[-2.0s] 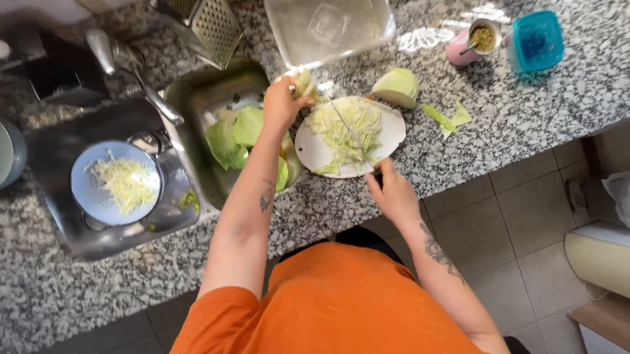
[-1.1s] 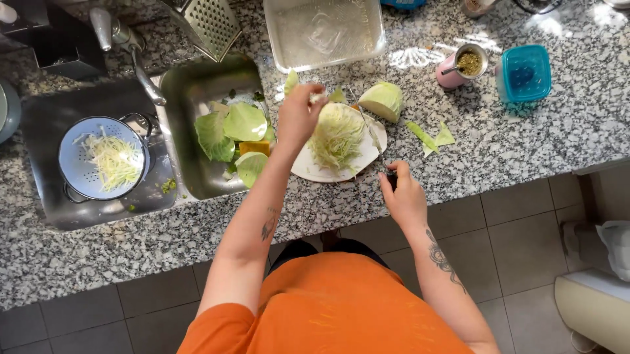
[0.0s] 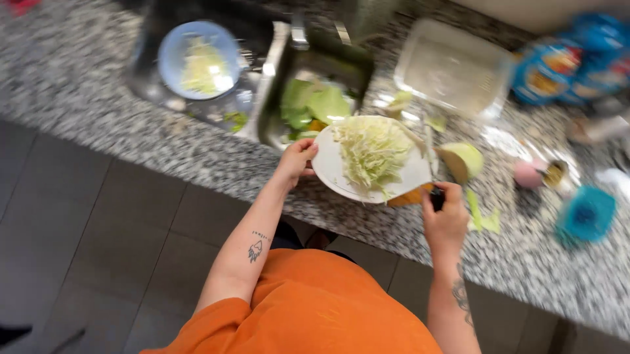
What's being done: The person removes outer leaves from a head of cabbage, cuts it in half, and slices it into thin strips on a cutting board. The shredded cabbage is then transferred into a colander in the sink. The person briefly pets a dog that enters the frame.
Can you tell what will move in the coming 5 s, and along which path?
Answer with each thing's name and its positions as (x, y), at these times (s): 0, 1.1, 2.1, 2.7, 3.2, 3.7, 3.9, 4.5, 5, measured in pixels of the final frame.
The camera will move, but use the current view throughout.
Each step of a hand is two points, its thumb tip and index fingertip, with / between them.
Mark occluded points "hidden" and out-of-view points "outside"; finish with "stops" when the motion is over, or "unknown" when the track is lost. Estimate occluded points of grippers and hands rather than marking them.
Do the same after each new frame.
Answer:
kitchen knife with black handle: (431, 157) (170, 45) (184, 41) (274, 74) (410, 172) (406, 185) (394, 190) (404, 172) (405, 174)
white cutting board: (374, 160) (130, 31) outside (354, 140) (386, 155) stops
pile of shredded cabbage: (372, 150) (180, 40) (192, 39) stops
small cabbage wedge: (398, 102) (398, 102) (398, 102) hidden hidden hidden (383, 82) (400, 108) (410, 139)
left hand: (316, 146)/(318, 144) (117, 0)/(121, 12) outside (286, 137)/(278, 132) unknown
right hand: (424, 192)/(437, 188) (174, 68)/(186, 70) (207, 76)/(208, 70) (299, 130)/(298, 115) (409, 213)/(407, 198) (388, 232)/(398, 221) (372, 232)/(385, 223) (383, 205)/(399, 199) (383, 205)/(393, 205)

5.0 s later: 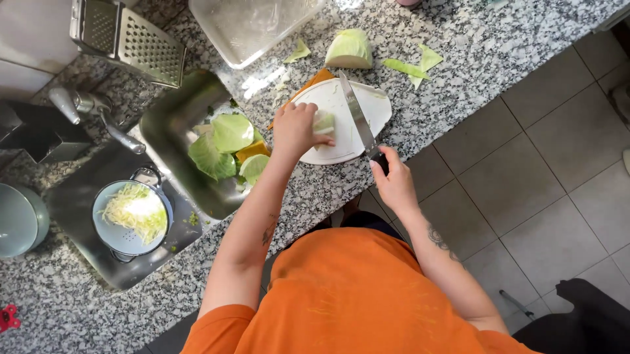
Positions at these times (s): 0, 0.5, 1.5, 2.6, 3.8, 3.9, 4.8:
kitchen knife with black handle: (360, 122) (356, 126) (332, 126) (326, 116) (323, 121) (322, 117) (318, 117)
small cabbage wedge: (323, 123) (327, 135) (325, 131) (323, 128) (320, 134) (318, 129) (315, 131)
left hand: (329, 144)/(313, 117) (321, 145)/(319, 128) (324, 133)/(324, 131) (322, 133)/(322, 130) (321, 134)/(318, 128) (321, 134)/(318, 129) (315, 134)/(317, 129)
right hand: (373, 163)/(380, 151) (370, 162)/(376, 159) (345, 159)/(349, 160) (337, 149)/(338, 150) (334, 151)/(335, 154) (333, 153)/(336, 152) (332, 149)/(333, 146)

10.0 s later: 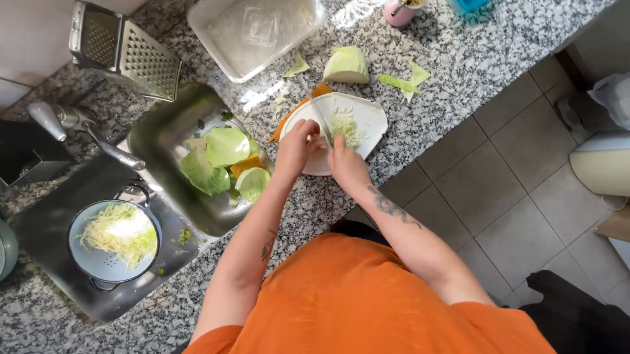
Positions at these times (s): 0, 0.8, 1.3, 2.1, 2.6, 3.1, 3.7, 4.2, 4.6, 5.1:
right hand: (333, 154)/(336, 149) (345, 157)/(348, 151) (343, 162)/(345, 155) (341, 158)/(342, 153) (329, 151)/(331, 149) (340, 159)/(340, 160) (329, 150)/(330, 149) (337, 158)/(338, 158) (328, 152)/(329, 149) (338, 162)/(338, 163)

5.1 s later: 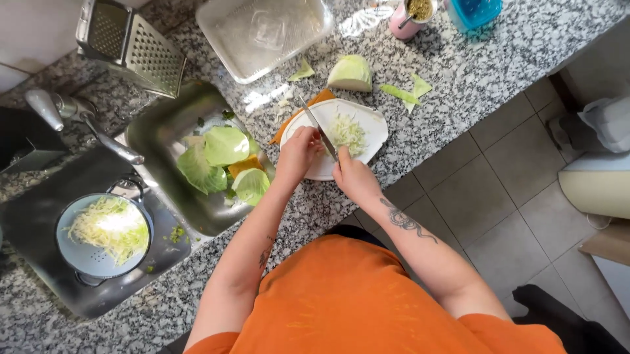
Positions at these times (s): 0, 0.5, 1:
kitchen knife with black handle: (322, 134) (310, 124) (320, 133)
right hand: (338, 164)/(339, 165) (329, 154)/(330, 151) (333, 165)/(337, 160)

